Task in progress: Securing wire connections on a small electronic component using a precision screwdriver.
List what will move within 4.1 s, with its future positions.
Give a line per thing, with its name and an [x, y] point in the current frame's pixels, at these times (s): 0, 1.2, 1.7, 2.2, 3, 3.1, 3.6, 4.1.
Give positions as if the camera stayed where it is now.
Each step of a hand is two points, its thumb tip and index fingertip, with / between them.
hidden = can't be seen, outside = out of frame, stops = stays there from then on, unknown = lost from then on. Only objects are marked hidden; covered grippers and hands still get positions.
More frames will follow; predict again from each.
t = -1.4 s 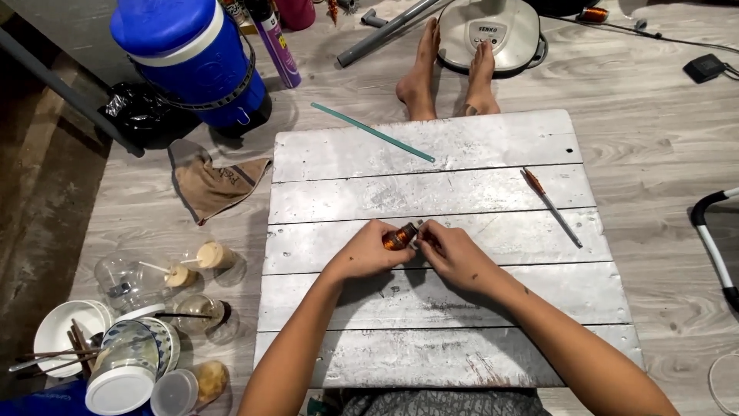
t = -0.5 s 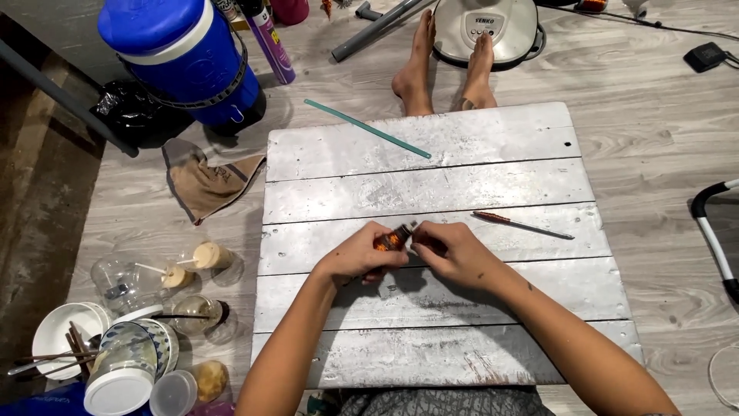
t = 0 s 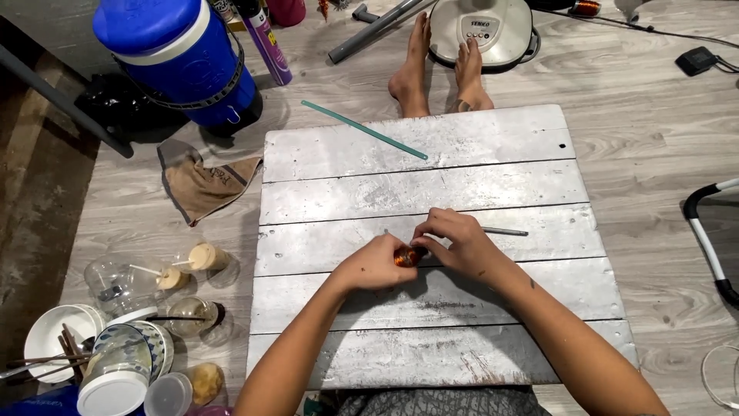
orange and black handled tool: [404, 257] [400, 242] [390, 227] [344, 202] [291, 203] [290, 204] [262, 200] [272, 210]
thin pen-like screwdriver with orange end: [490, 230] [490, 230] [490, 230] [435, 215] [510, 171] [510, 168] [513, 203] [529, 182]
left hand: [421, 274]/[397, 277] [413, 258]/[397, 263] [408, 237]/[398, 249] [356, 194]/[359, 209] [291, 177]/[300, 190] [290, 178]/[299, 191] [251, 174]/[268, 183] [266, 184]/[281, 193]
right hand: [416, 238]/[416, 237] [416, 248]/[417, 245] [417, 244]/[418, 244] [439, 220]/[437, 216] [503, 176]/[517, 161] [511, 166]/[523, 153] [515, 208]/[519, 201] [526, 184]/[533, 180]

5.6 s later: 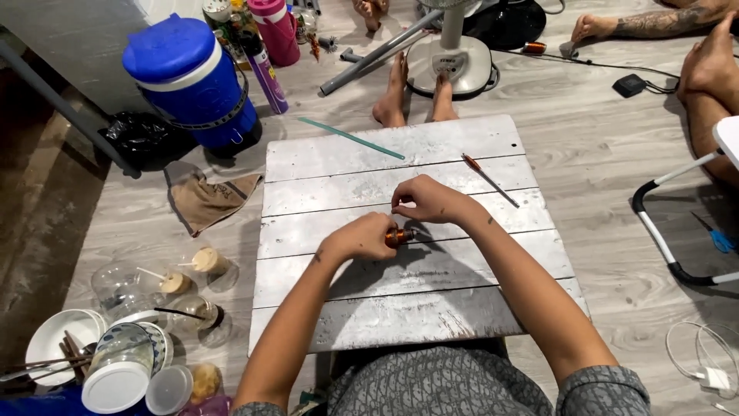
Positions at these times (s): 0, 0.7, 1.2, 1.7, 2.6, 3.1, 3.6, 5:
orange and black handled tool: [396, 237] [371, 200] [385, 226] [385, 222] [381, 214] [389, 219] [380, 200] [383, 200]
left hand: [389, 251]/[385, 249] [379, 212]/[374, 212] [392, 239]/[376, 234] [389, 235]/[374, 226] [385, 224]/[376, 216] [396, 225]/[380, 215] [390, 211]/[382, 196] [393, 212]/[387, 210]
right hand: [398, 210]/[399, 209] [388, 210]/[389, 206] [387, 200]/[385, 196] [385, 208]/[388, 201] [405, 205]/[397, 201] [392, 208]/[393, 204] [396, 209]/[397, 204] [398, 207]/[401, 204]

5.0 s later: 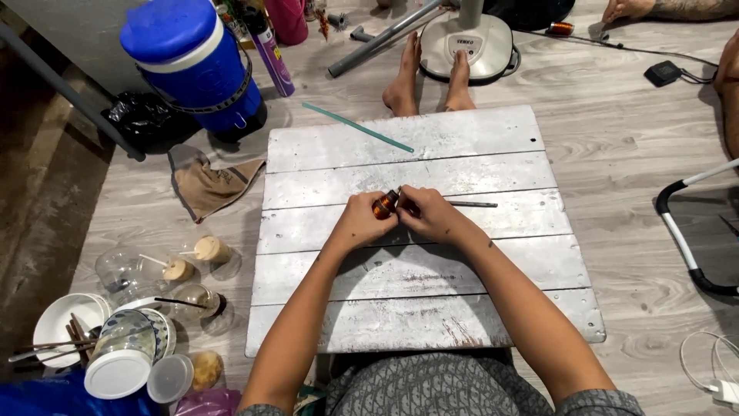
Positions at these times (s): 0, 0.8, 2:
orange and black handled tool: [383, 206] [362, 160] [366, 129]
left hand: [394, 218]/[387, 216] [372, 158]/[374, 170] [380, 124]/[381, 137]
right hand: [399, 214]/[402, 210] [437, 382]/[406, 342] [395, 318]/[384, 320]

